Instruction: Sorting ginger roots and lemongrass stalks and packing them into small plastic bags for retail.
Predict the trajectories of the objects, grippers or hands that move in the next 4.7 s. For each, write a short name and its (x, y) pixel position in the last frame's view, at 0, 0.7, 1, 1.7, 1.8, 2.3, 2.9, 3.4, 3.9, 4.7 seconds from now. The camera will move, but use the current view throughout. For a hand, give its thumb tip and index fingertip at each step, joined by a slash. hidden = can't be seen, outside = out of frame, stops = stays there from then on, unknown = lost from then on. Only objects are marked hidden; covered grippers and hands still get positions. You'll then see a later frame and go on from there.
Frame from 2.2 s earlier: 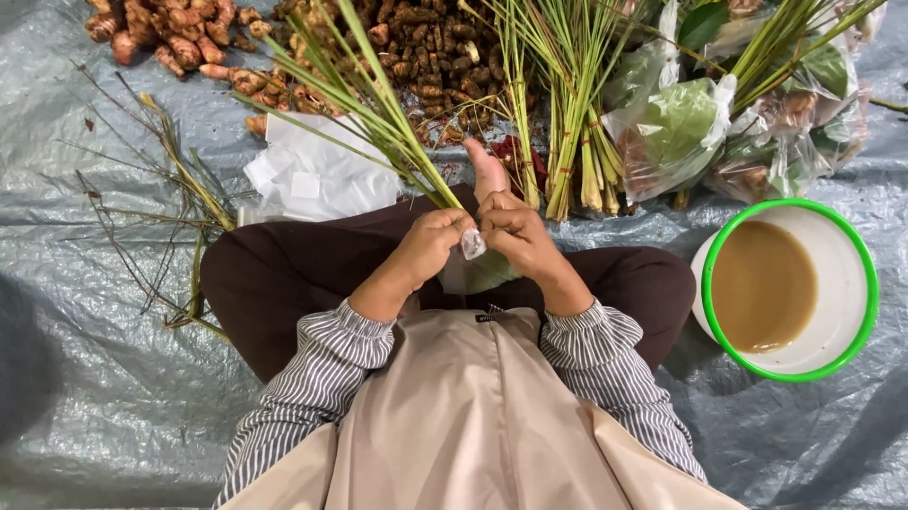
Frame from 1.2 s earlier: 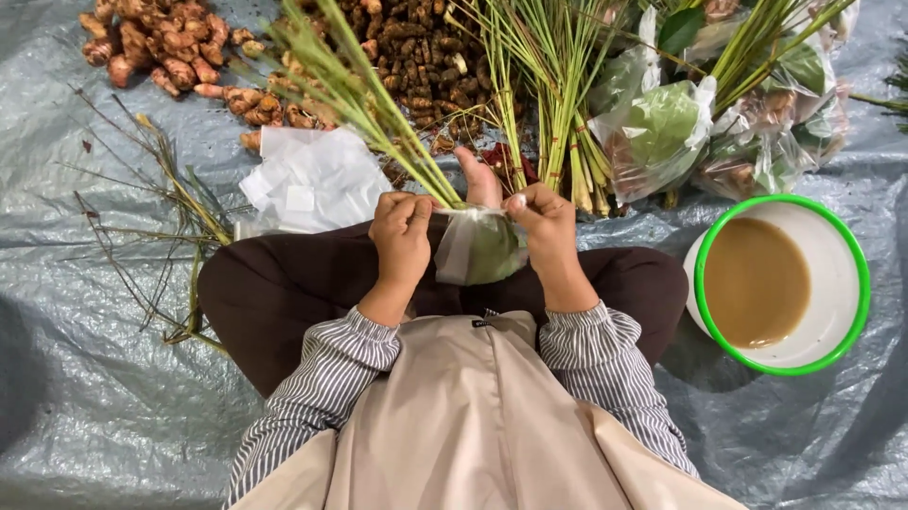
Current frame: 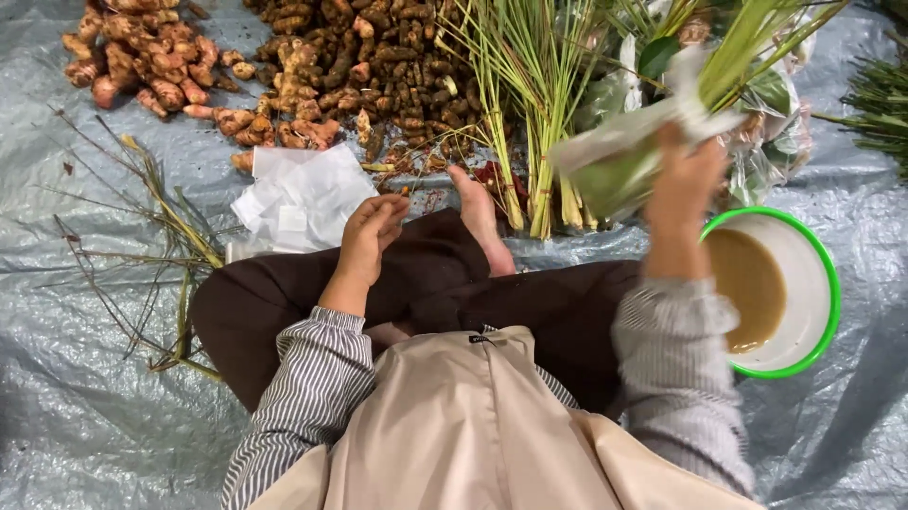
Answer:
clear plastic bag of herbs and lemongrass: (636, 159) (711, 93) (713, 77) (702, 96) stops
dark red cloth: (499, 184) (499, 184) (499, 184) (499, 184) (499, 184) (522, 145) (521, 160) (514, 130) (508, 209) (426, 185)
left hand: (391, 206)/(402, 200) (395, 211)/(403, 207) (400, 218)/(408, 212) (422, 228)/(428, 224) (424, 232)/(427, 228) (433, 237)/(429, 233) (485, 255)/(454, 253) (488, 272)/(454, 266) (483, 268)/(462, 259) (434, 165)/(438, 159)
right hand: (666, 123)/(682, 118) (747, 55)/(809, 34) (706, 72)/(772, 29) (531, 184)/(523, 174) (521, 181)/(516, 172) (544, 144)/(550, 140) (554, 119)/(554, 125) (559, 48)/(557, 53) (499, 142)/(506, 138) (476, 147)/(460, 180)

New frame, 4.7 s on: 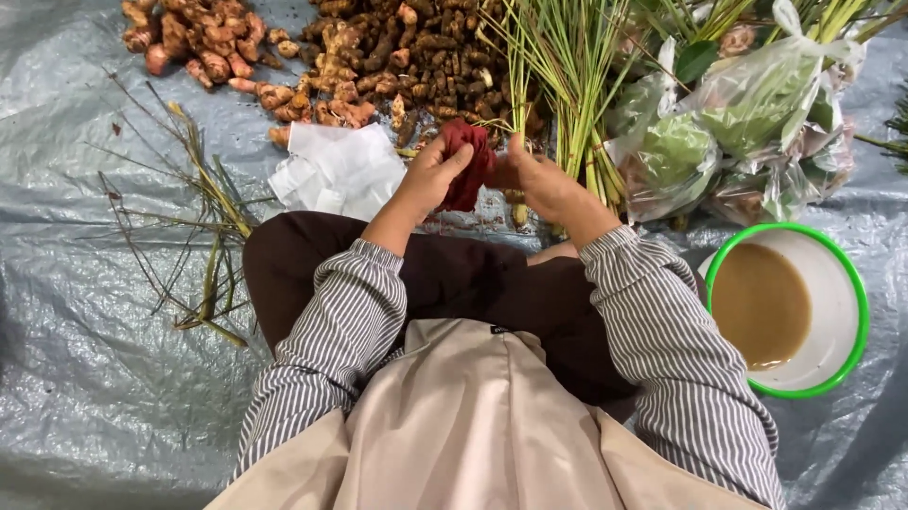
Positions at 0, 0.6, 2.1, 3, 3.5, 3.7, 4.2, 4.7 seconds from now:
dark red cloth: (465, 163) (483, 156) (445, 163) (441, 154) (483, 189) (475, 178) (564, 104) (591, 103)
small bundle of lemongrass stalks: (519, 116) (519, 116) (519, 116) (581, 154) (568, 153) stops
stack of small white plastic bags: (338, 171) (338, 171) (338, 171) (338, 171) (338, 171) (338, 171) (338, 171) (355, 185)
left hand: (470, 147)/(473, 142) (435, 148)/(436, 126) (437, 154)/(423, 139) (435, 152)/(420, 134) (475, 187)/(476, 156) (459, 173)/(455, 150) (367, 172)/(363, 122) (342, 174)/(335, 141)
right hand: (514, 132)/(492, 166) (530, 139)/(552, 88) (497, 179)/(509, 162) (601, 127)/(624, 103) (492, 188)/(493, 113) (480, 194)/(479, 178) (606, 90)/(581, 66) (638, 90)/(618, 68)

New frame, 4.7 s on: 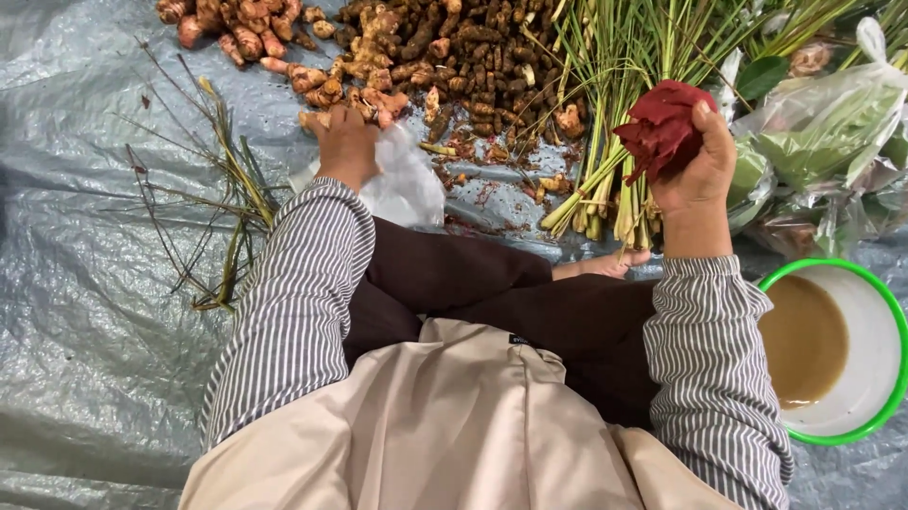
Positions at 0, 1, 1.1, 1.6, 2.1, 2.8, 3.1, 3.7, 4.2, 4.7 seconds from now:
stack of small white plastic bags: (389, 181) (280, 198) stops
handful of reddish ginger roots: (369, 106) (380, 106) (377, 108) (448, 164) stops
knobby tan ginger cluster: (375, 47) (375, 47) (375, 47) (375, 47) (375, 47) (383, 46) (402, 69) (437, 104) stops
elongated pink ginger root: (298, 75) (298, 75) (298, 75) (298, 75) (298, 75) (298, 75) (298, 75) (297, 69) (392, 149) (388, 157)
bunch of pink ginger roots: (241, 34) (241, 34) (241, 34) (241, 34) (241, 34) (241, 34) (241, 34) (241, 34) (241, 34) (258, 15)
left hand: (371, 166)/(367, 132) (387, 103)/(364, 61) (389, 115)/(371, 82) (465, 141)/(457, 121) (379, 106)/(365, 48) (394, 84)/(363, 61) (415, 101)/(387, 84) (333, 84)/(306, 45) (411, 115)/(401, 99) (292, 23)/outside
right hand: (697, 111)/(676, 85) (705, 110)/(692, 94) (710, 107)/(696, 102) (686, 103)/(688, 103) (689, 108)/(673, 90) (685, 101)/(684, 100) (682, 99)/(681, 97) (689, 111)/(674, 90) (671, 108)/(664, 89) (703, 104)/(699, 85)

